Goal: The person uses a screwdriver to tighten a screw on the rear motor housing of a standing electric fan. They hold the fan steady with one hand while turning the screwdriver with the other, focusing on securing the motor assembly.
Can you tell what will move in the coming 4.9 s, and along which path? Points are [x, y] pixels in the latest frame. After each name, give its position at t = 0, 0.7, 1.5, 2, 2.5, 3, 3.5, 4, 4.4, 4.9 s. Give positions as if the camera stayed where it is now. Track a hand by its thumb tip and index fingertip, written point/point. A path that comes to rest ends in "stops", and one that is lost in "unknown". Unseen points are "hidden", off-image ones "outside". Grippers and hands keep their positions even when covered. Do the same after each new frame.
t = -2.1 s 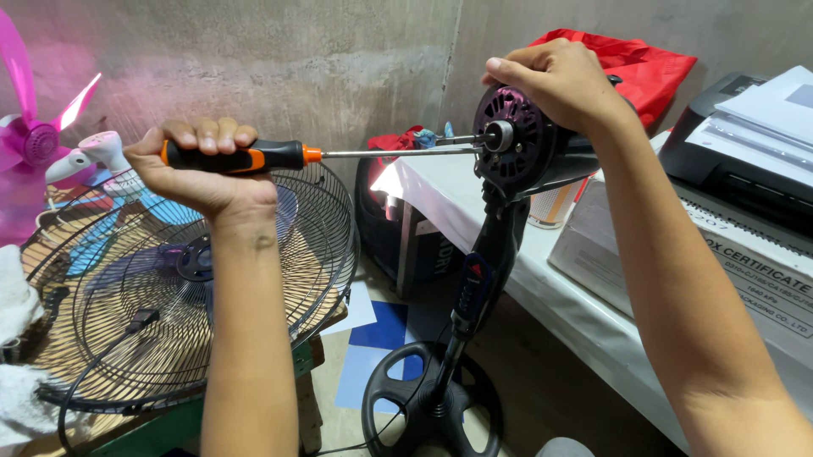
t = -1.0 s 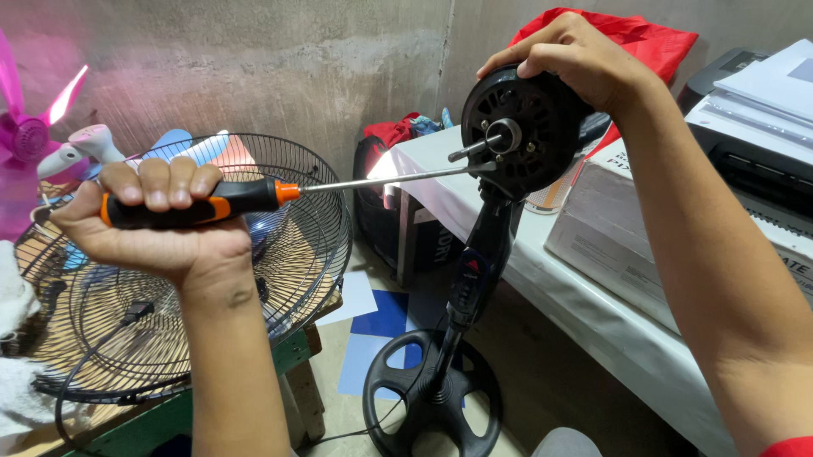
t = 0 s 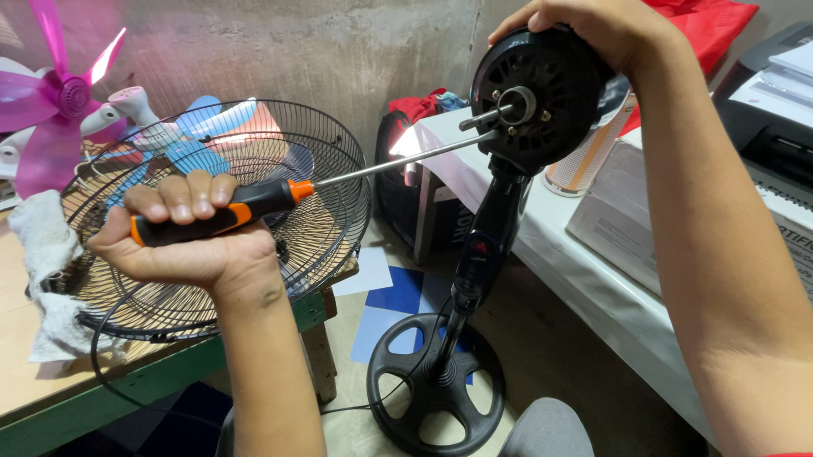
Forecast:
orange and black screwdriver: [274, 196] [279, 194] [288, 195] [292, 207] [299, 205] [297, 216] [302, 208] [296, 193] [293, 211] [296, 214]
left hand: [104, 210]/[162, 219] [109, 208]/[164, 216] [118, 213]/[179, 223] [103, 240]/[174, 249] [77, 263]/[154, 239] [98, 256]/[157, 254] [106, 262]/[179, 278] [100, 235]/[161, 216] [120, 227]/[173, 235] [96, 263]/[178, 270]

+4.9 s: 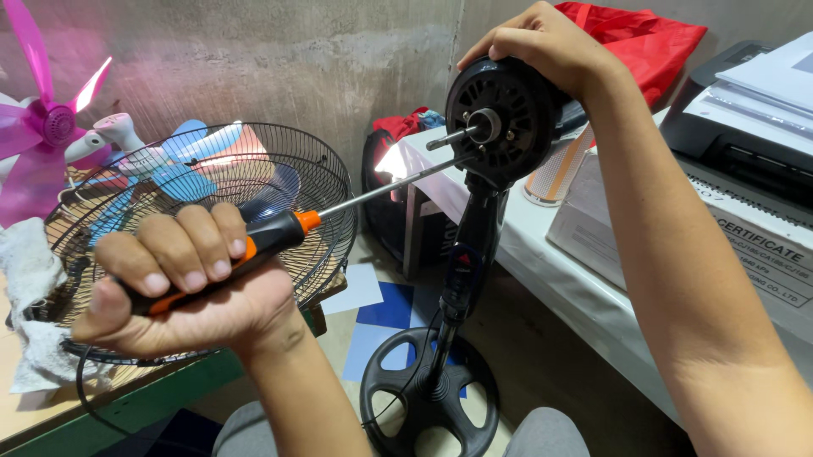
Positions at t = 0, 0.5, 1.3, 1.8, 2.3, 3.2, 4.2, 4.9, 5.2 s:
orange and black screwdriver: [282, 231] [274, 230] [262, 258] [271, 251] [263, 228] [264, 221] [292, 254] [278, 233] [276, 237]
left hand: [91, 282]/[169, 287] [115, 248]/[162, 258] [107, 260]/[145, 273] [111, 277]/[157, 287] [142, 260]/[160, 249] [130, 255]/[146, 242] [159, 330]/[147, 300] [88, 321]/[138, 256] [97, 343]/[104, 264]
right hand: [502, 57]/[467, 60] [501, 55]/[467, 59] [494, 54]/[466, 58] [487, 55]/[461, 60] [489, 56]/[463, 60] [488, 56]/[462, 59] [487, 54]/[463, 60] [499, 156]/[482, 142] [497, 157]/[480, 141]

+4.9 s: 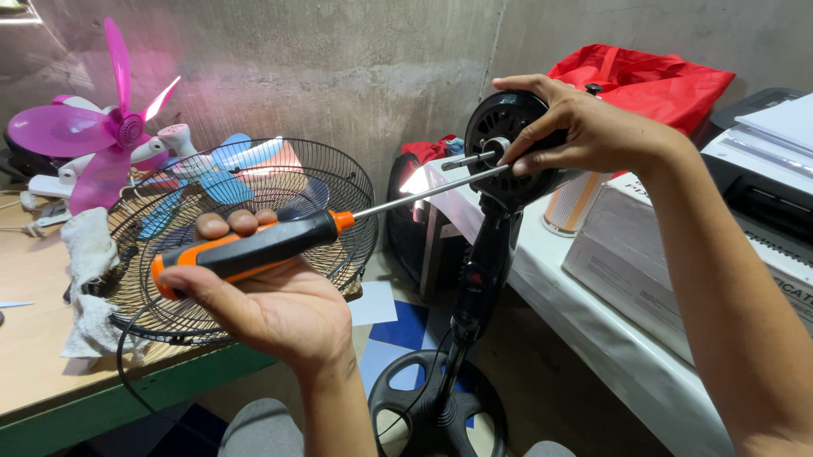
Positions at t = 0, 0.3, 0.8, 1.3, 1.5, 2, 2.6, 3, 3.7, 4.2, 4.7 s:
left hand: [163, 284]/[203, 237] [168, 302]/[174, 242] [167, 294]/[135, 249] [191, 272]/[156, 254] [183, 264]/[155, 254] [201, 270]/[172, 247] [197, 263]/[182, 251] [199, 267]/[181, 253] [204, 268]/[180, 269] [201, 267]/[184, 273] [201, 281]/[161, 255]
right hand: [520, 178]/[504, 164] [518, 179]/[503, 163] [514, 180]/[506, 162] [513, 180]/[513, 162] [514, 178]/[515, 162] [519, 182]/[510, 163] [517, 182]/[513, 162] [516, 183]/[511, 159] [513, 180]/[501, 160] [509, 141]/[497, 144] [518, 101]/[494, 104]

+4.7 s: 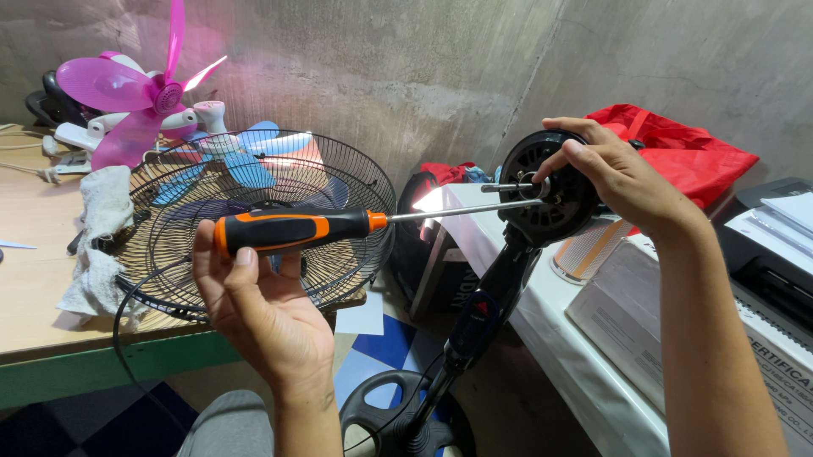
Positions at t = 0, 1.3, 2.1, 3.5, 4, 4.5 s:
left hand: [243, 253]/[206, 221] [235, 252]/[224, 264] [226, 255]/[209, 238] [239, 250]/[218, 240] [241, 247]/[212, 242] [235, 254]/[202, 232]
right hand: [570, 142]/[543, 141] [559, 161]/[541, 179] [543, 217]/[544, 196] [543, 197]/[538, 187] [566, 148]/[543, 125] [563, 153]/[537, 174]

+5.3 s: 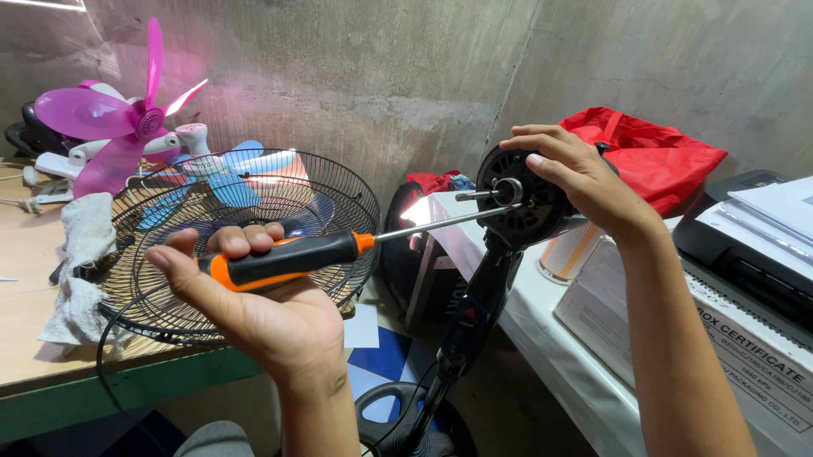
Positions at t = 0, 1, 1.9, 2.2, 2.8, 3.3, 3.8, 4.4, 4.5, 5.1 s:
orange and black screwdriver: [340, 248] [351, 238] [352, 234] [347, 239] [348, 242] [349, 250] [354, 243] [358, 232] [355, 235] [353, 246]
left hand: [147, 260]/[195, 235] [201, 237]/[220, 239] [199, 223]/[213, 228] [188, 235]/[206, 239] [190, 234]/[204, 236] [171, 254]/[217, 256] [200, 276]/[236, 277] [165, 245]/[231, 241] [165, 235]/[219, 231] [179, 252]/[221, 265]
right hand: [530, 164]/[508, 150] [536, 157]/[508, 152] [524, 222]/[530, 202] stops

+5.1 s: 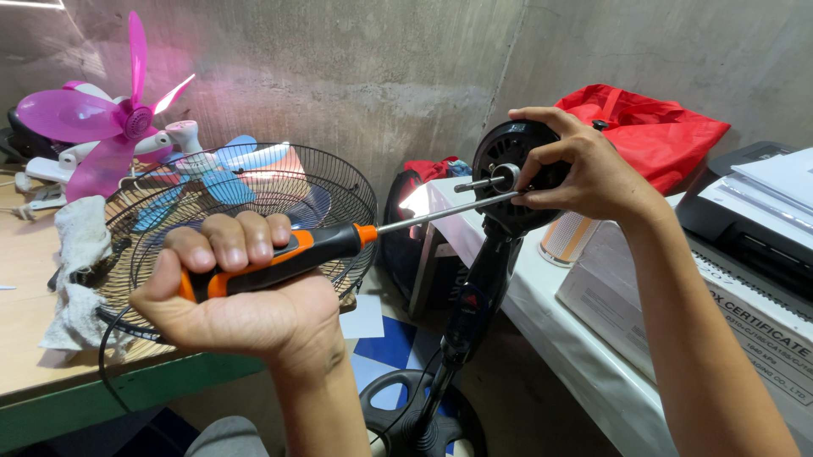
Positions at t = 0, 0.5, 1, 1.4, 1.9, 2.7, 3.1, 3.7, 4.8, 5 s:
orange and black screwdriver: [342, 241] [349, 239] [354, 237] [346, 231] [356, 235] [372, 243] [255, 247] [295, 215] [315, 199] [317, 197]
left hand: [157, 256]/[204, 268] [165, 271]/[222, 287] [162, 273]/[217, 281] [148, 241]/[206, 229] [168, 255]/[236, 277] [171, 294]/[242, 292] [29, 301]/[92, 261] [144, 224]/[159, 204] [185, 204]/[184, 195] [187, 204]/[184, 197]
right hand: [523, 206]/[521, 189] [523, 207]/[524, 189] [523, 210]/[528, 190] [522, 210]/[525, 188] [524, 210]/[527, 190] [528, 206]/[530, 184] [520, 202]/[509, 135] [499, 135]/[498, 139] [503, 156]/[493, 151] [504, 157]/[494, 152]

